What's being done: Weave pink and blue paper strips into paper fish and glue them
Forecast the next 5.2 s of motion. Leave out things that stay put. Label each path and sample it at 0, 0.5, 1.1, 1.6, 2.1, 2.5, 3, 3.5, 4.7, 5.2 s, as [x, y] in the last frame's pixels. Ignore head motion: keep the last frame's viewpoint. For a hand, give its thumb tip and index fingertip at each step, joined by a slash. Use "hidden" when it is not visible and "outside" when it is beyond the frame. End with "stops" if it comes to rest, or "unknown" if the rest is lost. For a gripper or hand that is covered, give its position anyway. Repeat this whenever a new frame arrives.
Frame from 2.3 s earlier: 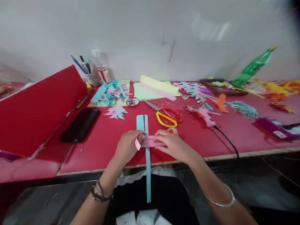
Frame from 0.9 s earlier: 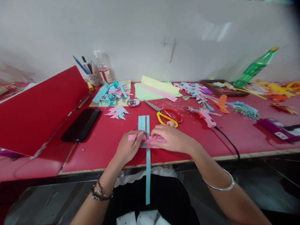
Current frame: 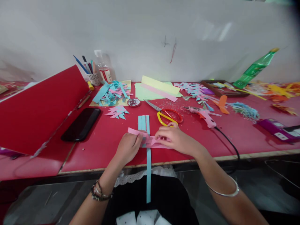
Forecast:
left hand: [142, 133]/[147, 135] [143, 134]/[144, 142] [144, 136]/[147, 139] [142, 134]/[146, 137] [143, 135]/[145, 141] [143, 135]/[146, 141] [143, 133]/[145, 143] [142, 133]/[145, 140] [141, 143]/[145, 142] [139, 143]/[142, 139]
right hand: [157, 140]/[157, 142] [145, 133]/[146, 135] [149, 136]/[144, 128] [149, 167]/[144, 161] [149, 144]/[150, 145] [149, 140]/[152, 142] [150, 140]/[153, 131] [150, 149]/[149, 143] [179, 134]/[177, 127] [152, 146]/[148, 139]

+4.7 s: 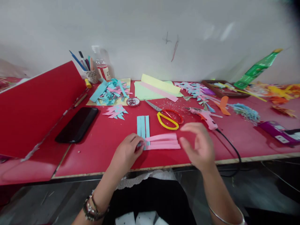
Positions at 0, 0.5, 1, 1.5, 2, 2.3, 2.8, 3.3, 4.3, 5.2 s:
left hand: [141, 145]/[144, 145] [139, 146]/[141, 141] [140, 146]/[142, 141] [137, 148]/[136, 147] [141, 148]/[139, 150] [140, 148]/[137, 150] [137, 145]/[138, 143] [138, 145]/[144, 137] [141, 149]/[143, 135] [138, 149]/[137, 150]
right hand: [181, 137]/[179, 130] [152, 148]/[148, 141] [152, 149]/[149, 143] [152, 148]/[150, 145] [152, 148]/[152, 147] [152, 148]/[151, 146] [152, 147]/[151, 146] [152, 148]/[150, 146] stops

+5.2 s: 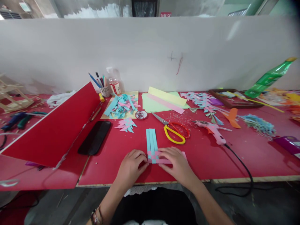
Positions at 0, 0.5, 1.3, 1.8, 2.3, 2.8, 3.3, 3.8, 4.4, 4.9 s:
left hand: [147, 162]/[147, 164] [148, 163]/[149, 163] [145, 162]/[143, 160] [85, 142]/[85, 139] [88, 146]/[84, 140] [88, 142]/[85, 137] [157, 180]/[156, 156] [158, 181]/[155, 156] [96, 154]/[94, 143] [96, 153]/[95, 143]

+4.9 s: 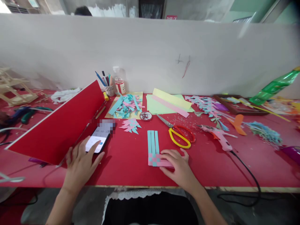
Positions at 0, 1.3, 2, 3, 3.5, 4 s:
left hand: [101, 152]/[99, 142] [149, 169]/[156, 163] [145, 169]/[156, 168] [151, 164]/[156, 161] [150, 162]/[154, 159] [150, 161]/[154, 159]

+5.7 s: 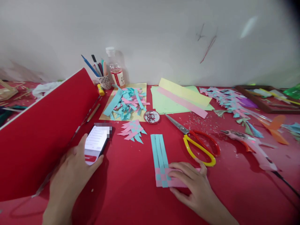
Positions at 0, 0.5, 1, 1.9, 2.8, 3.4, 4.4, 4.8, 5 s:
black smartphone: [93, 148] [89, 157] [84, 168] stops
right hand: [173, 186]/[169, 177] [174, 186]/[169, 177] [175, 185]/[169, 177] [175, 185]/[169, 178] [175, 185]/[169, 178] [175, 186]/[169, 178] [174, 189]/[168, 171] [174, 187]/[168, 174] [174, 186]/[167, 175]

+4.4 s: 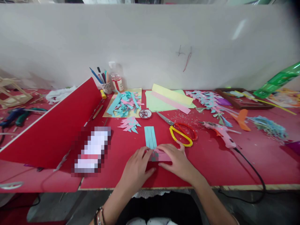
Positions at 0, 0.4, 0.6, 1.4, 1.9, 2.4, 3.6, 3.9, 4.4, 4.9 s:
left hand: [151, 167]/[153, 153] [149, 163]/[152, 154] [148, 162]/[152, 156] [152, 159]/[153, 156] [147, 159]/[152, 156] [146, 159]/[152, 157] [162, 160]/[160, 153] [161, 156]/[160, 154] [162, 157]/[158, 154] [155, 154]/[156, 157]
right hand: [160, 162]/[156, 150] [160, 160]/[156, 151] [160, 160]/[155, 152] [159, 159]/[155, 152] [157, 159]/[154, 153] [156, 159]/[154, 150] [192, 143]/[189, 138] [185, 150]/[183, 143] [177, 159]/[175, 152] [179, 155]/[178, 156]

